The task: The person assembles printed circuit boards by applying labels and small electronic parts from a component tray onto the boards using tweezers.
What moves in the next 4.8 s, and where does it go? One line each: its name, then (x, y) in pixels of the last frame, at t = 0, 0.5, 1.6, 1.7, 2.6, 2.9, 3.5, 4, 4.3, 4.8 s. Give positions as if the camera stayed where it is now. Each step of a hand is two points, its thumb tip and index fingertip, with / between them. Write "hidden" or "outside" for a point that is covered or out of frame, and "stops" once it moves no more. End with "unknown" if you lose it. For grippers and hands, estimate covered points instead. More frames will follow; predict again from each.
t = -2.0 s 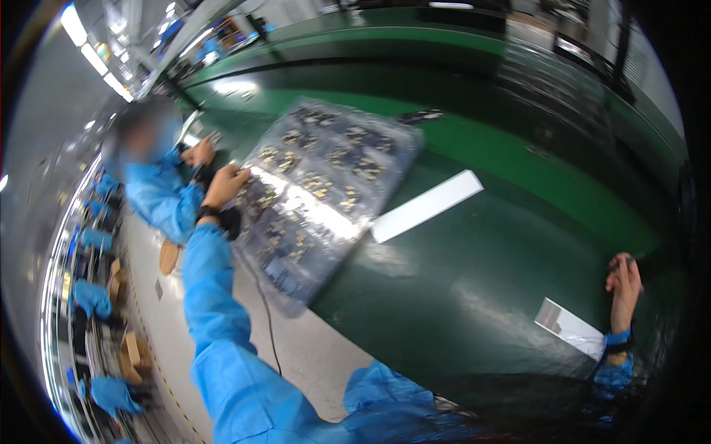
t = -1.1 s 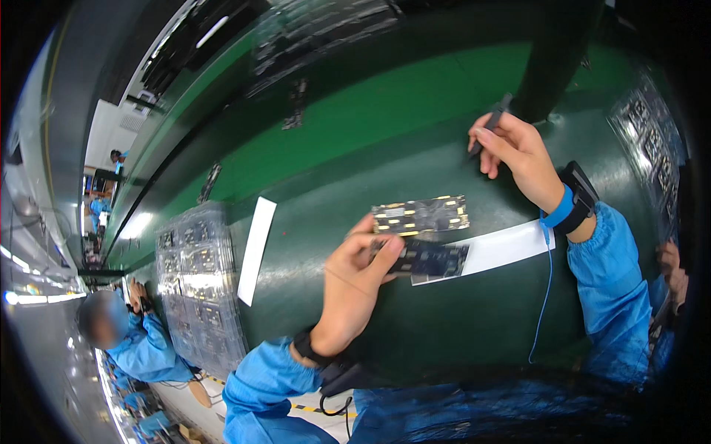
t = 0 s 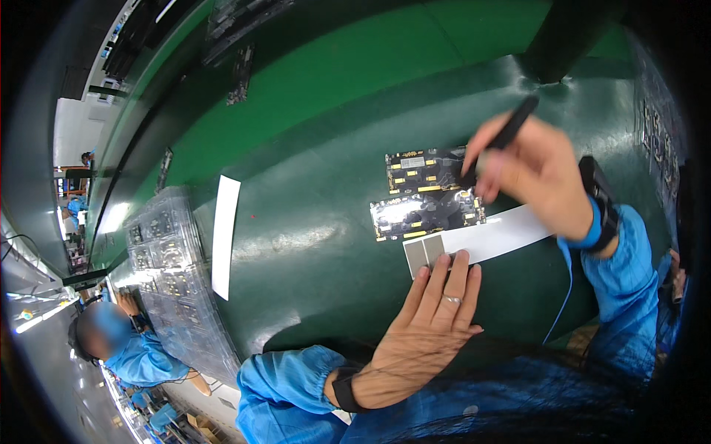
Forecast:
black tweezers: (500, 135) (495, 220) (427, 102) (428, 101) (504, 206) (509, 233) (511, 227) (435, 114) stops
black circuit board: (429, 170) (429, 170) (437, 159) (439, 158) (449, 164) stops
white strip with gray stickers: (480, 241) (480, 257) (491, 243) (491, 243) (491, 255) (483, 259) (479, 253) (486, 242) stops
left hand: (473, 327)/(475, 272) (478, 337)/(486, 288) (485, 270)/(444, 191) (486, 270)/(445, 190) (508, 362)/(497, 287) (488, 351)/(486, 299) (488, 337)/(488, 291) (500, 320)/(484, 237) (492, 288)/(454, 209) (494, 267)/(456, 199)
right hand: (487, 159)/(474, 145) (483, 245)/(477, 233) (417, 115)/(416, 120) (418, 114)/(416, 119) (490, 232)/(484, 216) (493, 253)/(488, 236) (496, 250)/(491, 236) (425, 131)/(421, 134) (423, 136)/(419, 134) (425, 139)/(421, 136)

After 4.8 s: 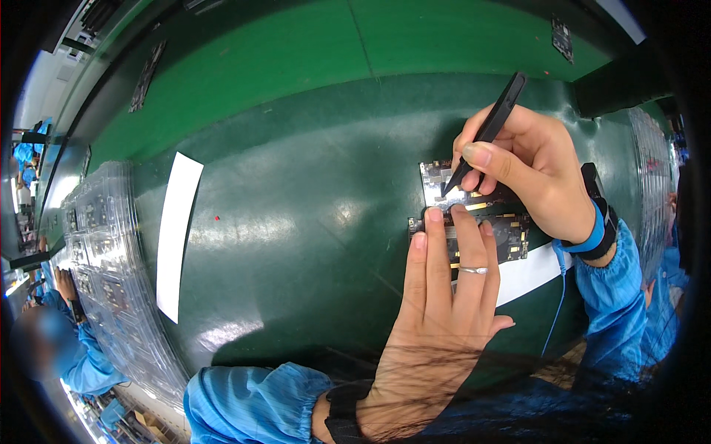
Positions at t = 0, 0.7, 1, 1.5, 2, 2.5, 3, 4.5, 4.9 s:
black tweezers: (485, 132) (551, 261) (541, 272) (570, 200) (519, 140) (524, 148) (540, 274) (479, 184) (480, 185)
black circuit board: (471, 186) (474, 183) (474, 183) (474, 183) (469, 187) (466, 190) (454, 185) stops
white strip with gray stickers: (512, 277) (491, 288) (493, 286) (505, 285) (498, 284) stops
left hand: (496, 296)/(475, 225) (492, 386)/(498, 335) (490, 377)/(486, 330) (490, 372)/(484, 330) (492, 320)/(478, 241) (495, 319)/(481, 231) (481, 378)/(484, 332) (485, 344)/(459, 278) (472, 313)/(441, 258)
right hand: (470, 154)/(457, 148) (531, 282)/(527, 264) (519, 297)/(520, 277) (553, 219)/(538, 209) (508, 149)/(495, 149) (513, 165)/(503, 161) (522, 294)/(521, 279) (464, 202)/(451, 191) (462, 208)/(449, 196)

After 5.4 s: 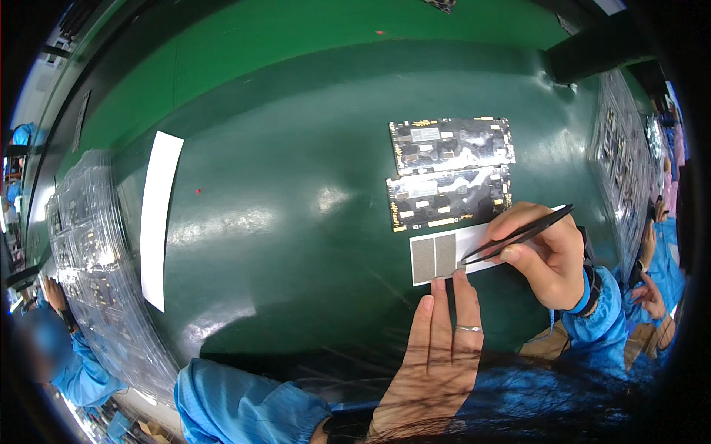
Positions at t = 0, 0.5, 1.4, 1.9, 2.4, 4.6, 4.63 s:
black tweezers: (518, 234) (515, 228) (463, 150) (453, 152) (507, 141) (550, 153) (542, 145)
black circuit board: (449, 198) (449, 198) (450, 200) (439, 204) (449, 201) (460, 170) (460, 170)
left hand: (465, 341)/(460, 294) (462, 341)/(455, 296) (454, 262)/(441, 222) (444, 280)/(430, 236) (464, 270)/(437, 223) (298, 26)/outside (301, 30)/(266, 2)
right hand: (526, 243)/(520, 223) (520, 235)/(508, 225) (451, 164)/(438, 158) (437, 169)/(425, 163) (498, 145)/(480, 140) (539, 151)/(526, 142) (532, 149)/(519, 139)

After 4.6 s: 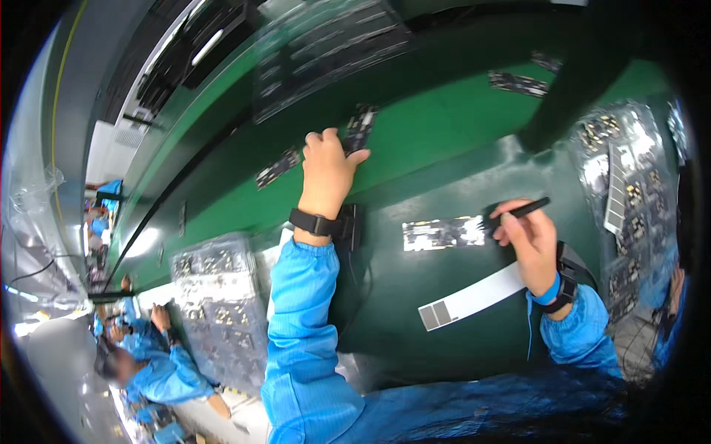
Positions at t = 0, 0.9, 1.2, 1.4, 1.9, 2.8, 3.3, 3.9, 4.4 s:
black tweezers: (517, 212) (514, 289) (476, 310) (482, 307) (474, 316) (473, 211) (473, 210) (528, 226) (516, 216)
black circuit board: (444, 233) (444, 233) (444, 233) (444, 233) (444, 233) (447, 251) (446, 250) (444, 266) (342, 144)
black circuit board: (359, 128) (456, 212) stops
white strip with gray stickers: (478, 297) (477, 306) (469, 311) (468, 313) (465, 314) (477, 301) stops
left hand: (358, 150)/(330, 130) (457, 341)/(453, 308) (465, 379)/(470, 345) (462, 386)/(469, 358) (457, 379)/(459, 352) (474, 326)/(467, 279) (476, 325)/(468, 275) (411, 275)/(404, 261) (419, 132)/(397, 101)
right hand: (506, 218)/(500, 211) (494, 293)/(487, 281) (485, 291)/(479, 282) (485, 292)/(480, 284) (482, 292)/(477, 284) (464, 224)/(461, 219) (464, 224)/(459, 217) (498, 245)/(493, 228) (504, 223)/(499, 210)

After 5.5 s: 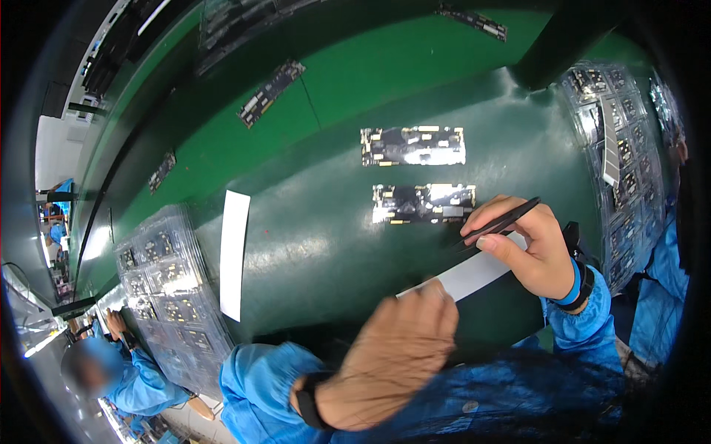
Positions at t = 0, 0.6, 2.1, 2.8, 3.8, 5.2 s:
black tweezers: (500, 222) (479, 206) (481, 155) (487, 224) hidden (520, 145)
black circuit board: (423, 203) (423, 203) (427, 208) (421, 203) (419, 203) (276, 86)
white strip with gray stickers: (472, 274) (478, 247) (490, 249) (472, 254) (479, 252) (479, 252)
left hand: (438, 332)/(435, 294) (465, 327)/(469, 274) (469, 289)/(458, 228) (457, 333)/(453, 290) (462, 291)/(441, 236) (270, 103)/(239, 67)
right hand: (469, 256)/(463, 241) (468, 225)/(460, 213) (469, 165)/(462, 162) (477, 224)/(468, 211) unknown

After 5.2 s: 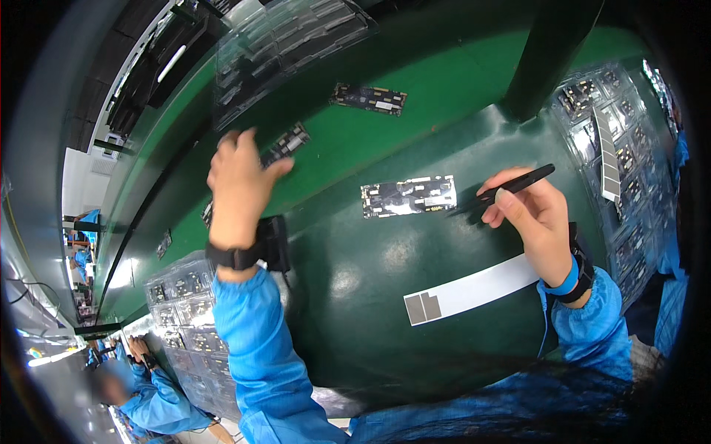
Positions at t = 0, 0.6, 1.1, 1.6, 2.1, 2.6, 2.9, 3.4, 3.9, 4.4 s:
black tweezers: (508, 186) (517, 199) (470, 261) (466, 254) (489, 170) (457, 166) (455, 168) (452, 169) (521, 218) (475, 272)
black circuit board: (283, 147) (249, 160) stops
black circuit board: (409, 196) (409, 196) (409, 196) (409, 196) (409, 196) (451, 254) (455, 254) (456, 256) (435, 262) (435, 262)
black circuit board: (369, 99) (414, 158) (408, 198) (408, 198) (408, 198) (424, 225) (424, 225) (422, 226) (428, 223) (428, 223)
left hand: (281, 161)/(250, 128) (399, 159)/(392, 147) (417, 331)/(411, 290) (446, 365)/(444, 318) (454, 345)/(449, 299) (455, 295)/(434, 241) (456, 294)/(438, 240) (455, 293)/(436, 240) (466, 331)/(450, 273) (471, 368)/(470, 331)
right hand: (500, 196)/(489, 181) (505, 211)/(494, 195) (459, 281)/(454, 266) (457, 276)/(453, 268) (477, 183)/(469, 178) (449, 174)/(445, 173) (447, 178)/(443, 177) (444, 181)/(439, 181) (483, 270)/(475, 254) (464, 279)/(459, 267)

